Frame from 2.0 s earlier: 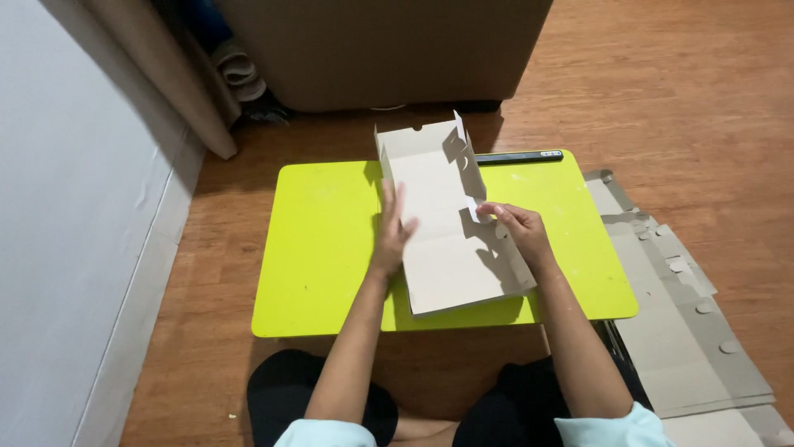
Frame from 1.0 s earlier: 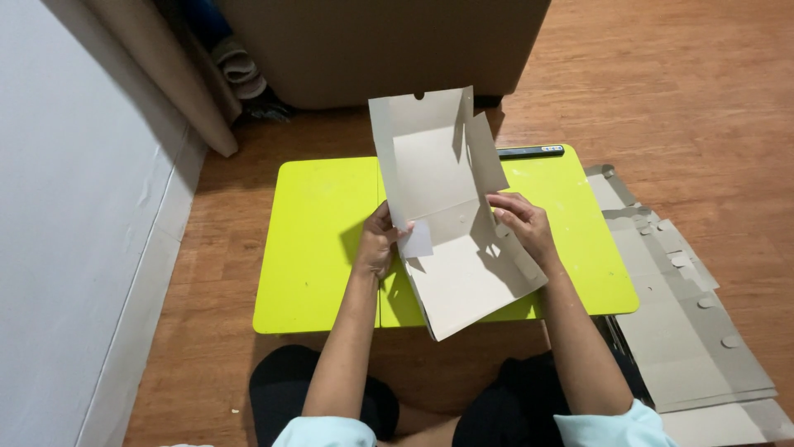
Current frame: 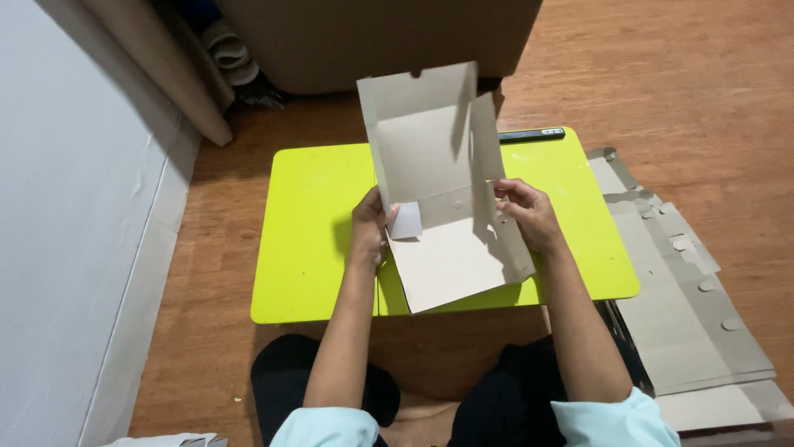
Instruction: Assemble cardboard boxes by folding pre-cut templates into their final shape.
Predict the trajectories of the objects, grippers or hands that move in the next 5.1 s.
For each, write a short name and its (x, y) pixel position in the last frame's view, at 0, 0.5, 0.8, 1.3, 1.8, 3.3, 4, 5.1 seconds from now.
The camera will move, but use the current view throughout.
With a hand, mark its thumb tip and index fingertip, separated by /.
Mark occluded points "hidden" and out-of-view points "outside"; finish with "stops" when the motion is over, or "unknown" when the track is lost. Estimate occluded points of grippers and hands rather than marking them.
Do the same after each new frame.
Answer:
left hand: (403, 205)/(392, 180) (370, 199)/(351, 172) (408, 165)/(416, 158) (491, 177)/(479, 192) (492, 200)/(484, 208) (474, 212)/(478, 206) (485, 214)/(486, 210) (479, 218)/(483, 208)
right hand: (492, 212)/(492, 187) (497, 213)/(487, 189) (497, 213)/(485, 191) (495, 207)/(482, 184) (489, 207)/(496, 206) (494, 214)/(497, 193) stops

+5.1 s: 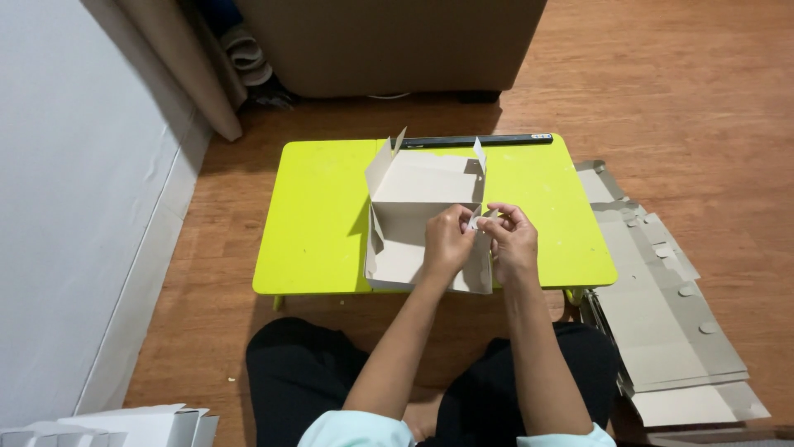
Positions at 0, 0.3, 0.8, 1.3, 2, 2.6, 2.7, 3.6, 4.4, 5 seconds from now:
left hand: (466, 228)/(471, 218) (472, 233)/(474, 220) (472, 229)/(472, 226) (460, 234)/(465, 228) (464, 237)/(466, 224) (471, 232)/(472, 226) (472, 231)/(473, 225) (474, 230)/(477, 223) (483, 240)/(500, 218) (368, 227)/(375, 217)
right hand: (475, 223)/(488, 204) (479, 221)/(492, 204) (475, 225)/(487, 208) (472, 227)/(485, 208) (471, 228)/(483, 210) (487, 224)/(487, 208) (486, 222)/(487, 205) (481, 220)/(477, 217) (480, 235)/(472, 224) (475, 231)/(466, 202)

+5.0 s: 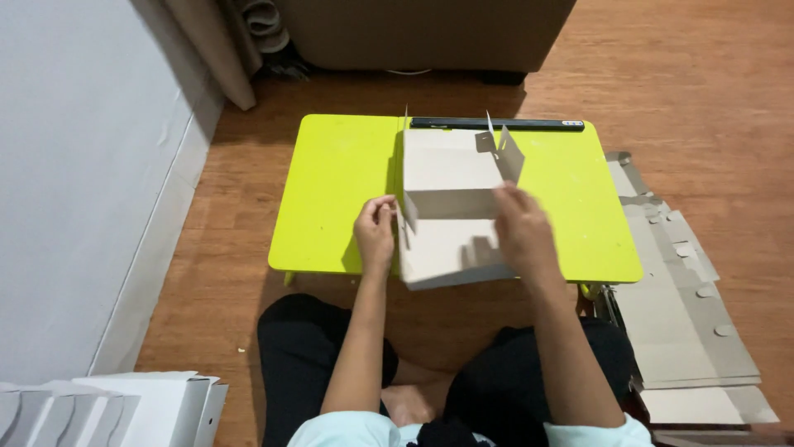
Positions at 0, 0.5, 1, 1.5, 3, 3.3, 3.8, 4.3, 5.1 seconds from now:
white and grey cardboard box: (457, 205) (467, 207) (472, 201) (475, 204) (479, 197) (483, 193) stops
left hand: (388, 210)/(396, 200) (413, 221)/(411, 211) (406, 209)/(406, 197) (410, 214)/(407, 200) (411, 207)/(408, 192) (417, 211)/(414, 195) (433, 218)/(425, 202) (430, 216)/(425, 202) (432, 205)/(432, 198)
right hand: (499, 220)/(492, 190) (491, 246)/(461, 228) (498, 188)/(487, 173) (541, 175)/(535, 173) (436, 210)/(433, 205) (440, 210)/(439, 206) (449, 216)/(443, 209) (440, 218)/(436, 208) (437, 208)/(433, 200)

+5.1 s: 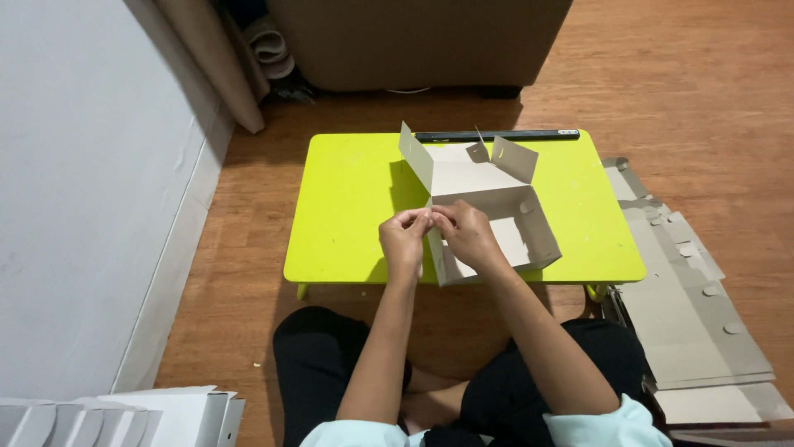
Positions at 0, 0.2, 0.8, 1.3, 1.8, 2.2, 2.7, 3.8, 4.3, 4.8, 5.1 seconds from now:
white and grey cardboard box: (481, 201) (487, 204) (480, 215) (471, 219) (470, 228) (470, 229) (473, 225) (471, 202) stops
left hand: (432, 213)/(431, 207) (428, 221)/(431, 206) (427, 221)/(400, 194) (425, 175)/(408, 154) (428, 185)/(421, 163) (434, 196)/(418, 164) (448, 201)/(408, 150) (405, 176)/(403, 151) (408, 147)/(409, 143) (400, 153)/(394, 161) (404, 150)/(404, 145)
right hand: (436, 216)/(432, 209) (431, 218)/(429, 209) (561, 175)/(547, 173) (523, 167)/(515, 159) (512, 189)/(518, 161) (512, 196)/(524, 163) (567, 181)/(526, 152) (535, 159)/(562, 107) (557, 151)/(551, 143) (559, 147)/(565, 131) (559, 137)/(563, 134)

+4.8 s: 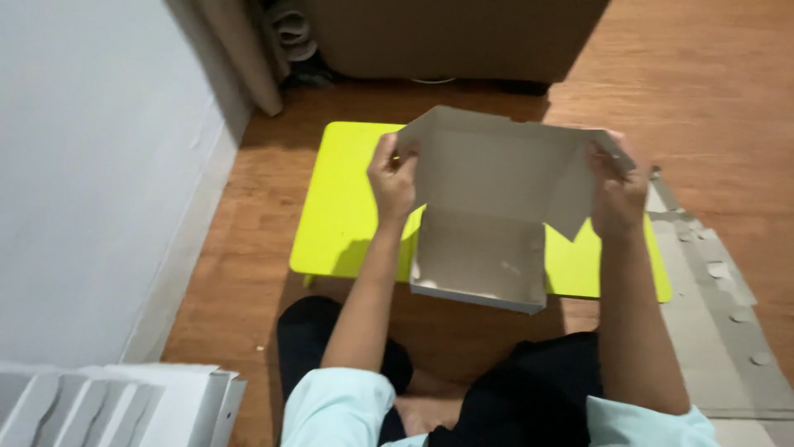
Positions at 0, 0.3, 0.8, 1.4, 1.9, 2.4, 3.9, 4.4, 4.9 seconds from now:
white and grey cardboard box: (488, 209) (488, 203) (491, 196) (495, 190) (490, 180) (491, 186) (503, 197) (504, 202) (496, 191)
left hand: (417, 148)/(409, 156) (421, 146)/(421, 140) (422, 135)/(421, 127) (428, 192)/(428, 147) (425, 204)/(420, 158) (415, 134)/(413, 126) (415, 153)/(416, 106) (416, 136)/(435, 123) (414, 149)/(419, 135)
right hand: (591, 152)/(598, 134) (592, 141)/(596, 138) (587, 123)/(586, 122) (552, 168)/(582, 128) (537, 199)/(540, 186) (540, 211)/(541, 197) (603, 144)/(603, 131) (589, 165)/(598, 149) (598, 161)/(601, 145)

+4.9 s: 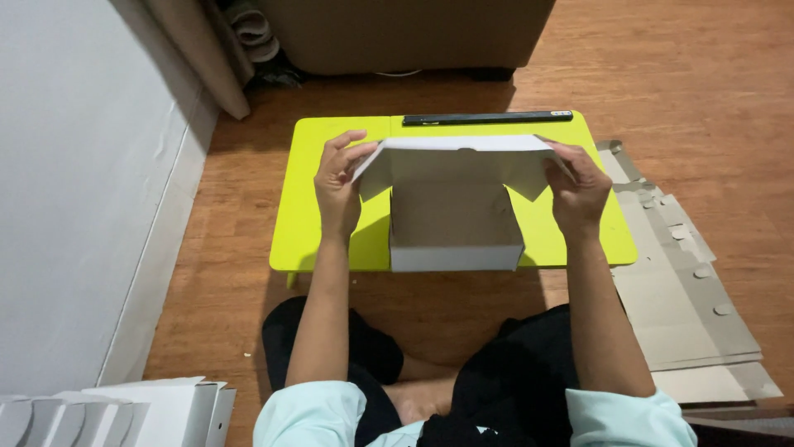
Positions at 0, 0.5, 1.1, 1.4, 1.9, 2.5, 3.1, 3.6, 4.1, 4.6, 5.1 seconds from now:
white and grey cardboard box: (453, 196) (454, 198) (429, 230) (431, 230) (440, 212) (449, 194) (444, 187) (437, 193) (437, 194) (437, 190) (425, 228)
left hand: (373, 160)/(375, 147) (375, 188)/(377, 162) (538, 265)/(497, 253) (509, 260)/(495, 270) (501, 224)/(495, 222) (494, 192)/(493, 197) (499, 196)/(497, 191) (500, 201)/(497, 188) (502, 213)/(506, 184) (495, 228)/(499, 185) (490, 188)/(486, 214)
right hand: (546, 160)/(546, 145) (551, 169)/(554, 151) (508, 254)/(509, 231) (520, 236)/(513, 228) (534, 209)/(557, 182) (515, 188)/(522, 177) (518, 191)/(529, 173) (515, 190)/(523, 182) (507, 200)/(511, 176) (504, 195)/(514, 184) (514, 201)/(513, 192)

